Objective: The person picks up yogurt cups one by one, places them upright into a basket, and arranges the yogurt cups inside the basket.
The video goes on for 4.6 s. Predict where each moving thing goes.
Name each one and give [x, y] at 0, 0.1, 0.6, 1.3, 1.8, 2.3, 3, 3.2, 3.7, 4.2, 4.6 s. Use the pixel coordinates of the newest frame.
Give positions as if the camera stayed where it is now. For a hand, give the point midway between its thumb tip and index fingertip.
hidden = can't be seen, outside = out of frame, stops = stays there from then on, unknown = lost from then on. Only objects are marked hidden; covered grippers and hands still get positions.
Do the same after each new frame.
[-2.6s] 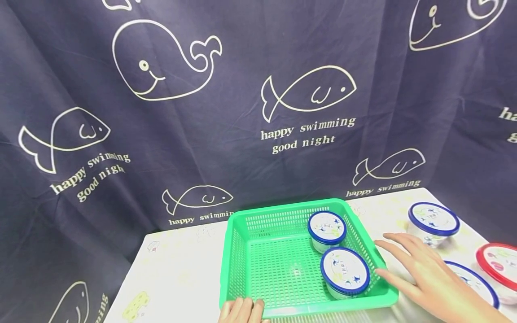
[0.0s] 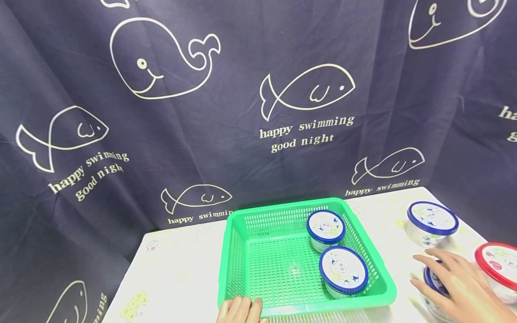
white yogurt cup with blue-rimmed lid: [452, 289] [453, 289] [453, 291] [452, 291] [452, 291] [449, 290] [445, 285] [444, 283] [442, 270] [441, 268] [429, 260]
right hand: [419, 274] [420, 275] [421, 277] [421, 276] [421, 276] [420, 276] [418, 271] [418, 268] [421, 253] [419, 255] [407, 246]

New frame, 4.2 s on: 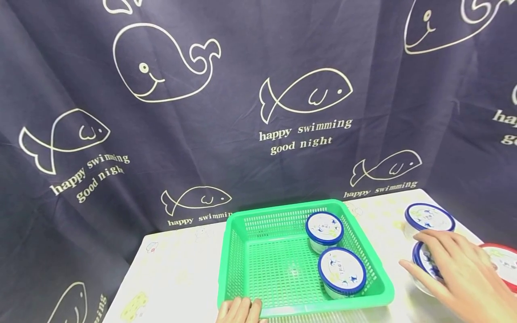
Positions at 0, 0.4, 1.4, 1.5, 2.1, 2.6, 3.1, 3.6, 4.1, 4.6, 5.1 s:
white yogurt cup with blue-rimmed lid: [437, 267] [425, 260] [397, 249] [394, 248] [376, 243] [364, 240] [355, 236] [345, 232] [336, 229] [325, 226] [309, 226]
right hand: [415, 255] [404, 246] [378, 241] [375, 241] [357, 239] [347, 236] [339, 234] [330, 228] [320, 226] [310, 223] [295, 225]

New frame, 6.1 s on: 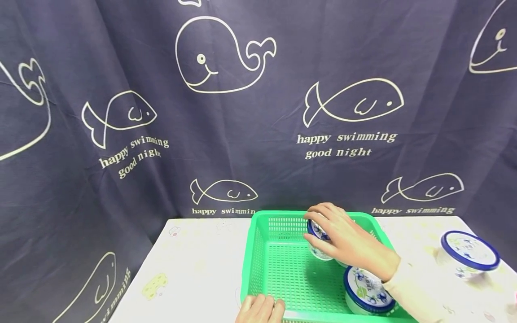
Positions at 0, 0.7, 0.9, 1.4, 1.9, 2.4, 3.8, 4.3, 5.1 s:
white yogurt cup with blue-rimmed lid: [325, 237] [323, 235] [321, 234] [318, 231] [313, 230] [312, 233] [316, 239] stops
right hand: [309, 230] [307, 228] [306, 227] [303, 226] [299, 225] [298, 229] [300, 238] [304, 242] [304, 241]

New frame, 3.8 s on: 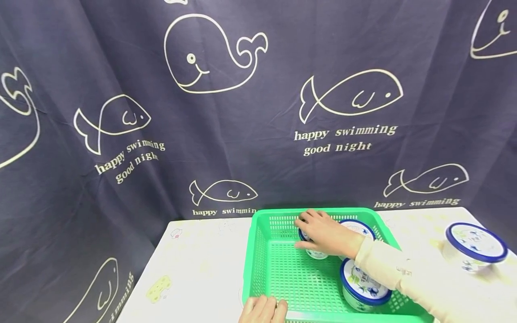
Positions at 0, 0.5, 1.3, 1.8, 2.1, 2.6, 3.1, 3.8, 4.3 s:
right hand: [300, 237] [304, 242] [304, 241] [319, 241] [323, 241] [340, 245] [361, 249] [398, 259] [424, 273]

